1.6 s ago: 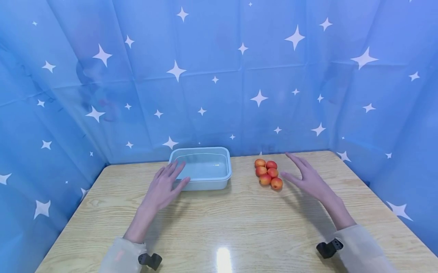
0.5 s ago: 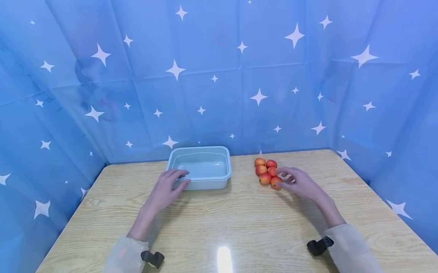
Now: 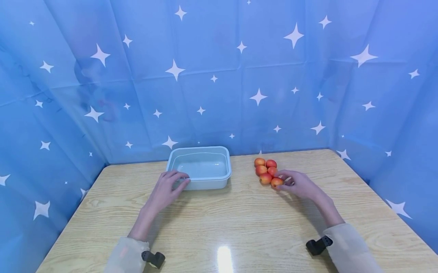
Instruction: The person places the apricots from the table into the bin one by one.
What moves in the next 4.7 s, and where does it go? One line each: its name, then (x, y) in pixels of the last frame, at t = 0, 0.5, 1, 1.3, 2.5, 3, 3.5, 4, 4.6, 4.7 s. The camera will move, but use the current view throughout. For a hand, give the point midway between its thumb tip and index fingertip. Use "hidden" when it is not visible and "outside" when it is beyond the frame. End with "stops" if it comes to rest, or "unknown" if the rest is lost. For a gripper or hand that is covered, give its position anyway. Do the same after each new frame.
orange-red apricot: (276, 183) (278, 181) (277, 174) (273, 167) (250, 160) (241, 159) (232, 160) (225, 164) hidden hidden
right hand: (282, 183) (282, 182) (282, 175) (277, 168) (255, 160) (245, 159) (236, 161) (229, 165) stops

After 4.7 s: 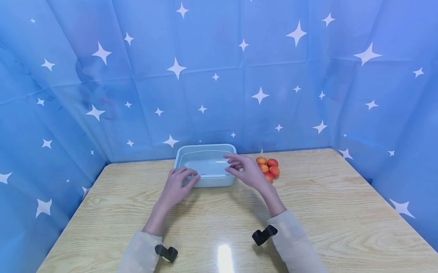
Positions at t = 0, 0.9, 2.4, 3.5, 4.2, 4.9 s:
right hand: (230, 164) (240, 163) (261, 166) (270, 176) (270, 181) (270, 181)

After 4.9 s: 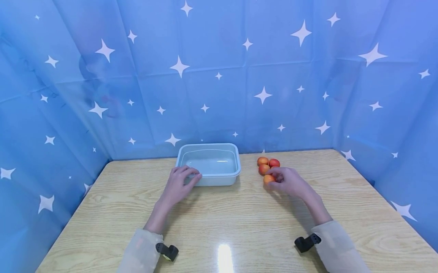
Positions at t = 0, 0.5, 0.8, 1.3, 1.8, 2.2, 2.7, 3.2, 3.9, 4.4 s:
orange-red apricot: (269, 180) (267, 172) (264, 170) (258, 165) (250, 162) (242, 160) (233, 160) (227, 161) (228, 172) (228, 172)
right hand: (272, 181) (271, 174) (268, 171) (262, 165) (255, 163) (246, 161) (238, 160) (230, 161) (229, 162) (235, 162)

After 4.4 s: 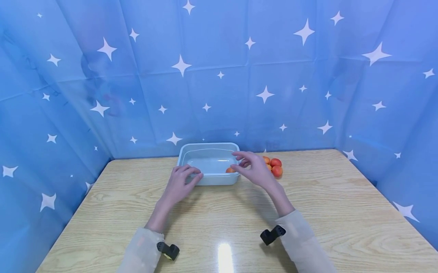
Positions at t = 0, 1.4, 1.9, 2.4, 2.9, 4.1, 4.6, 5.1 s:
mostly red apricot: (277, 171) (277, 171) (277, 171) (277, 171) (278, 171) (280, 171) (276, 166) (269, 163)
right hand: (237, 161) (261, 162) (271, 163) (278, 167) (280, 170) (283, 171) (277, 167) (271, 162)

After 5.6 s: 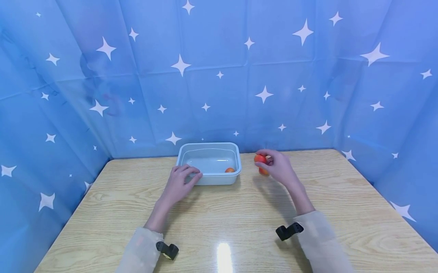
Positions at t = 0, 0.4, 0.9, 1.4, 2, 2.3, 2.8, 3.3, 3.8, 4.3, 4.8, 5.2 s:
mostly red apricot: (260, 159) (254, 159) (244, 159) (233, 158) (228, 158) (200, 169) stops
right hand: (262, 159) (255, 158) (245, 158) (236, 158) (231, 159) (231, 159) (236, 158) (244, 157) (252, 156) (260, 157) (266, 161) (266, 165)

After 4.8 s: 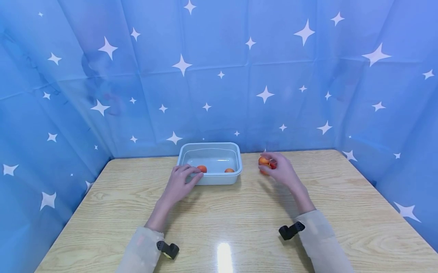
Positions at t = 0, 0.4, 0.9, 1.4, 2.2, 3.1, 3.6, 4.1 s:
orange-red apricot: (264, 170) (264, 170) (265, 169) (264, 171) (264, 166) (256, 157) (248, 155) (240, 152)
right hand: (266, 161) (267, 165) (268, 168) (268, 171) (268, 166) (260, 158) (253, 156) (244, 154)

